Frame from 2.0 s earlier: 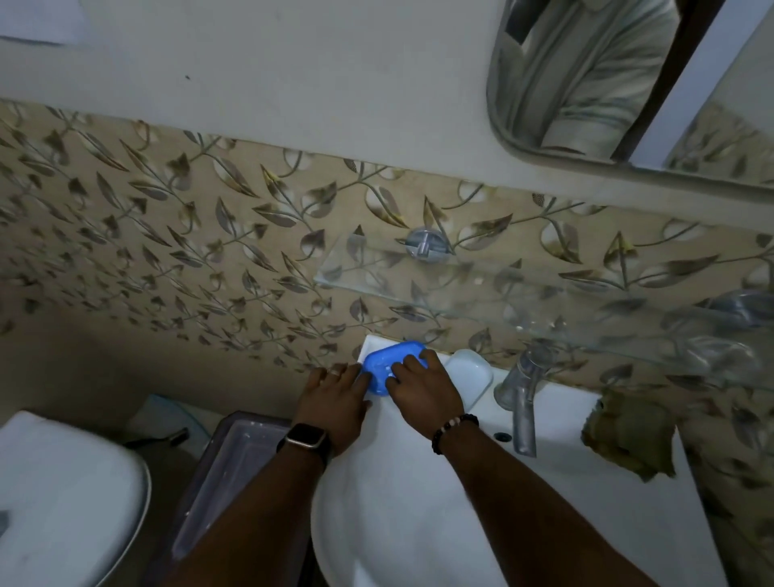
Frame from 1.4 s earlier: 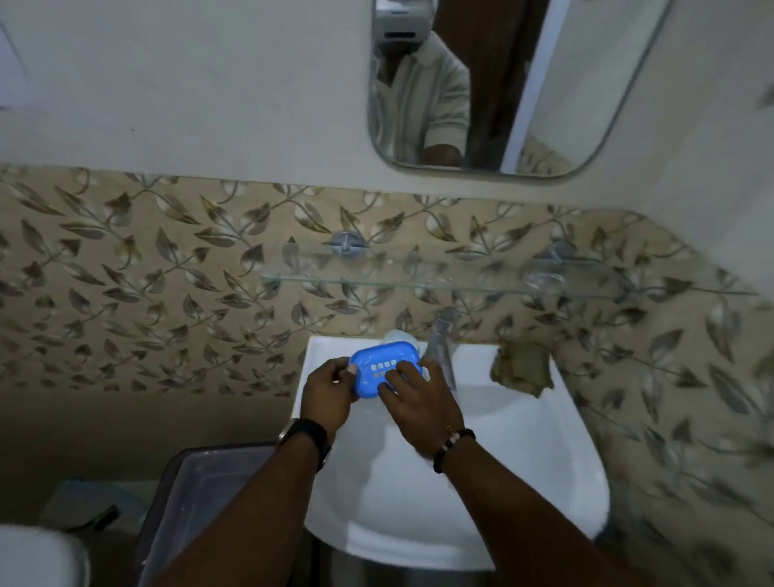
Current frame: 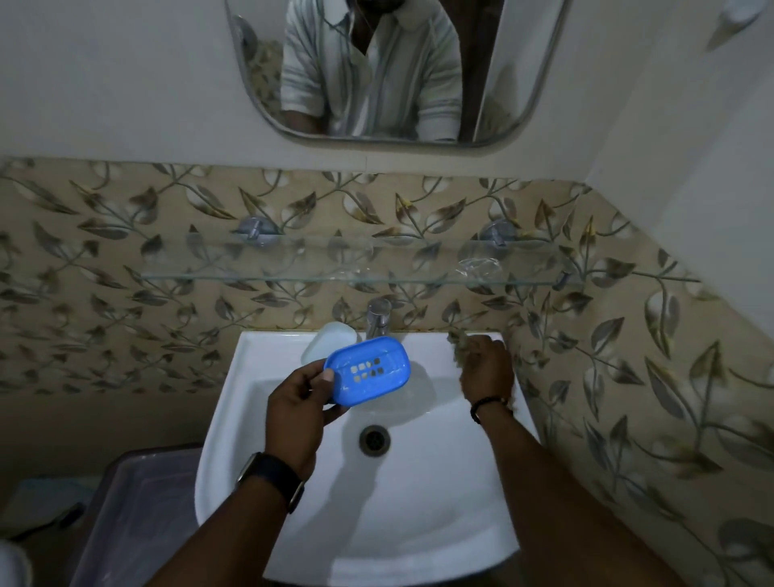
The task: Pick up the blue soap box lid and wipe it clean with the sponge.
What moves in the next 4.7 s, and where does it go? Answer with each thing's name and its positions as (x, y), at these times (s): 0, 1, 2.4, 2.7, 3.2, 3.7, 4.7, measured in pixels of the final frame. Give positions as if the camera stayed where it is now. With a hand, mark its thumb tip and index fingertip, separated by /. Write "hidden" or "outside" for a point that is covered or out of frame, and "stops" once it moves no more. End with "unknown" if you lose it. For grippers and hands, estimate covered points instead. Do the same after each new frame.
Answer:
blue soap box lid: (366, 370) (342, 348) (350, 364) (335, 367) (353, 385) (343, 377) (369, 368)
olive green sponge cloth: (461, 346) (371, 348) (335, 385) (361, 379) (403, 370) (354, 357) (409, 337)
left hand: (328, 373)/(334, 365) (306, 346)/(315, 341) (317, 365)/(324, 357) (300, 357)/(309, 359) (306, 362)/(326, 375) (334, 352)/(344, 363) (319, 317)/(346, 336)
right hand: (477, 355)/(472, 346) (396, 365)/(371, 359) (346, 394)/(325, 399) (368, 398)/(364, 380) (387, 383)/(388, 374) (364, 362)/(343, 330) (388, 344)/(378, 311)

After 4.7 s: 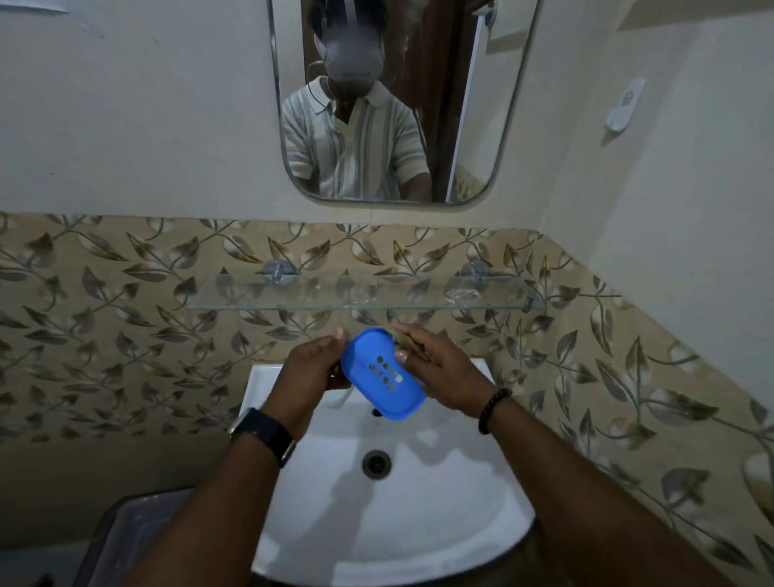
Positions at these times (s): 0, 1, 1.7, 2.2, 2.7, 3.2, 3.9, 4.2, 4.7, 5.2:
blue soap box lid: (383, 373) (386, 366) (367, 362) (360, 345) (363, 345) (384, 359) (367, 355) (331, 359) (276, 371) (283, 372)
olive green sponge cloth: (414, 347) (370, 361) (397, 357) (378, 392) (416, 397) (422, 403) (400, 411) (366, 410) (312, 420) (315, 411)
left hand: (346, 330)/(366, 347) (353, 364)/(370, 367) (332, 349)/(348, 352) (323, 345)/(335, 347) (331, 353)/(338, 347) (350, 377)/(358, 350) (335, 367)/(330, 347) (298, 373)/(293, 355) (239, 382)/(228, 366) (257, 381)/(251, 375)
right hand: (397, 353)/(388, 328) (399, 389)/(373, 361) (400, 375)/(391, 356) (380, 374)/(369, 371) (413, 369)/(401, 373) (416, 357)/(405, 363) (398, 365)/(402, 357) (361, 366)/(364, 352) (298, 382)/(303, 363) (298, 379)/(306, 362)

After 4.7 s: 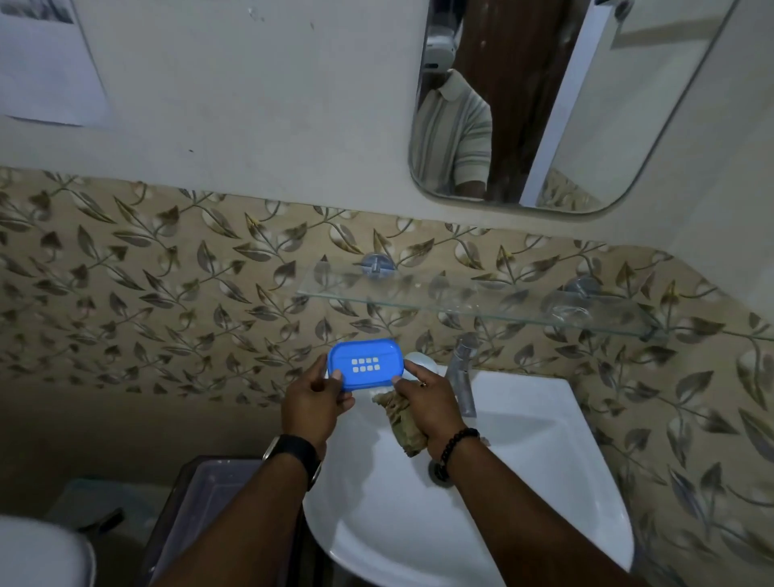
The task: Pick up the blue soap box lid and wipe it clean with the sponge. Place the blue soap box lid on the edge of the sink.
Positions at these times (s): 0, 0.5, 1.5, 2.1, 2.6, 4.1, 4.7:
olive green sponge cloth: (403, 421) (393, 420) (391, 423) (400, 402) (478, 406) (537, 397) (549, 376)
left hand: (337, 372)/(324, 353) (341, 370)/(334, 364) (348, 374)/(335, 373) (391, 379)/(385, 392) (466, 392)/(468, 400) (544, 410)/(549, 398) (547, 391)/(551, 373)
right hand: (393, 381)/(396, 362) (383, 375)/(388, 358) (376, 375)/(387, 367) (392, 355)/(395, 355) (506, 416)/(508, 393) (558, 414)/(556, 389) (564, 382)/(577, 368)

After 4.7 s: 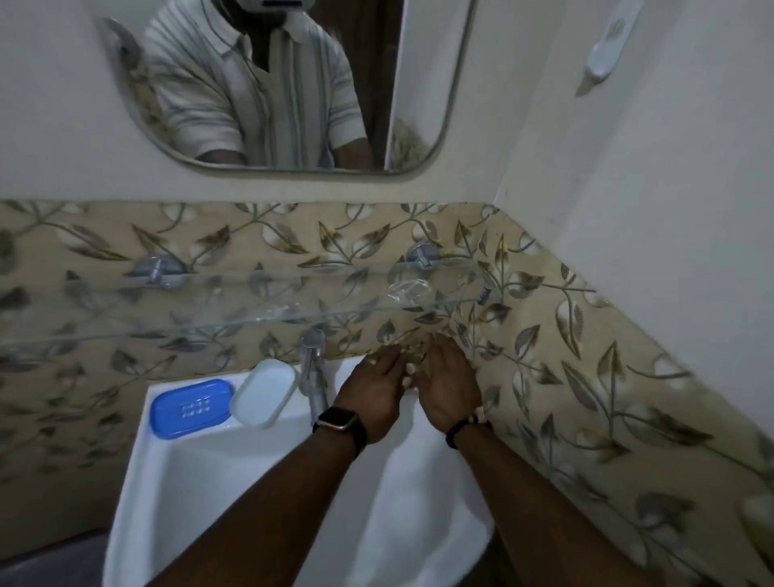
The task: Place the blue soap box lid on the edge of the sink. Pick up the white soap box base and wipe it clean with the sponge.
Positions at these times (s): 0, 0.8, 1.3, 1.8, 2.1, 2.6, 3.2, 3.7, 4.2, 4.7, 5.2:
white soap box base: (264, 392) (264, 392) (264, 392) (261, 397) (249, 432) (246, 449) (300, 411) (275, 427) (271, 440) (305, 420) (314, 421)
olive green sponge cloth: (415, 349) (416, 371) (416, 371) (416, 371) (416, 371) (416, 371) (416, 371) (416, 371) (416, 371) (416, 371) (407, 359)
left hand: (401, 376)/(406, 353) (228, 428)/(224, 386) (242, 443)/(242, 403) (234, 449)/(228, 411) (217, 461)/(208, 433) (243, 470)/(229, 424) (299, 428)/(292, 382) (280, 439)/(262, 416) (228, 456)/(229, 436) (264, 434)/(263, 416) (271, 428)/(274, 410)
right hand: (417, 362)/(432, 340) (239, 407)/(266, 352) (266, 427)/(265, 425) (270, 447)/(261, 450) (248, 472)/(247, 482) (251, 489)/(255, 508) (299, 453)/(300, 465) (285, 472)/(279, 482) (299, 481)/(285, 457) (394, 368)/(406, 337) (402, 379)/(397, 361)

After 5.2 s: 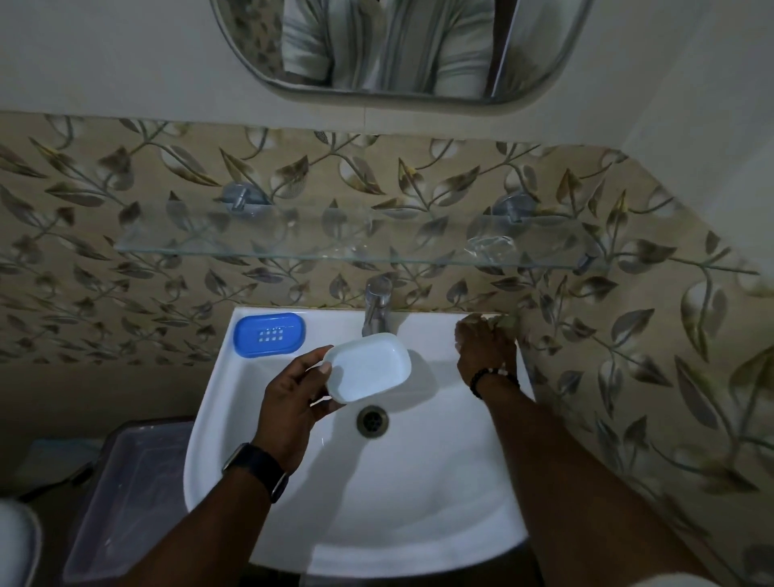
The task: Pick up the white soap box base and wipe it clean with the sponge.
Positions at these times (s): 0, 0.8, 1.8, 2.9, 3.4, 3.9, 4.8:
white soap box base: (366, 368) (355, 393) (295, 431) hidden (351, 351) (365, 414) (366, 406)
olive green sponge cloth: (474, 324) (356, 378) hidden (305, 406) (369, 388) (368, 380) (409, 367)
left hand: (324, 366)/(330, 350) (329, 380)/(341, 367) (260, 400)/(282, 400) (318, 367)/(314, 405) (308, 394)/(331, 405) (322, 372)/(338, 390) (342, 394)/(334, 412)
right hand: (465, 343)/(463, 324) (342, 441)/(331, 396) (318, 467)/(305, 436) (321, 385)/(317, 357) (388, 355)/(352, 340) (374, 352)/(363, 341) (429, 326)/(386, 340)

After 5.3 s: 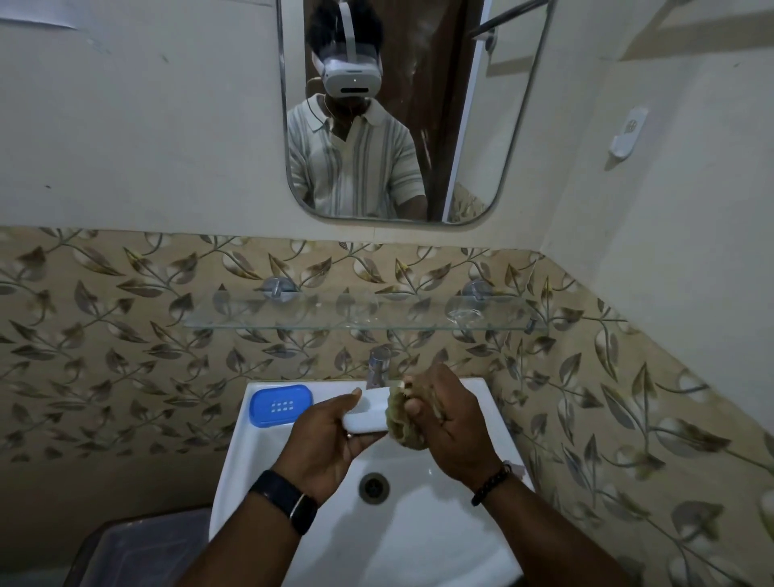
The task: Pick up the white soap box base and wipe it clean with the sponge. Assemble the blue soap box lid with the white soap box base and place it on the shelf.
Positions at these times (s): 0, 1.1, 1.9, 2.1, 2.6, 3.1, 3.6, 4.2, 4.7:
white soap box base: (375, 410) (392, 408) (395, 408) (394, 406) (392, 402) (334, 434) (235, 472) (213, 467) (200, 462)
olive green sponge cloth: (409, 415) (451, 416) (453, 386) (456, 388) (453, 390) (468, 394) stops
left hand: (361, 397)/(374, 397) (352, 401)/(360, 388) (362, 399)/(366, 386) (361, 397)/(364, 385) (358, 394)/(360, 383) (290, 431)/(299, 410) (178, 479)/(198, 450) (154, 473)/(175, 450) (139, 475)/(160, 451)
right hand: (414, 390)/(414, 394) (457, 390)/(453, 391) (459, 383)/(455, 368) (470, 395)/(466, 377) (470, 398)/(466, 375) (385, 373)/(394, 338) (290, 398)/(289, 348) (292, 430)/(275, 406) (290, 419)/(276, 407)

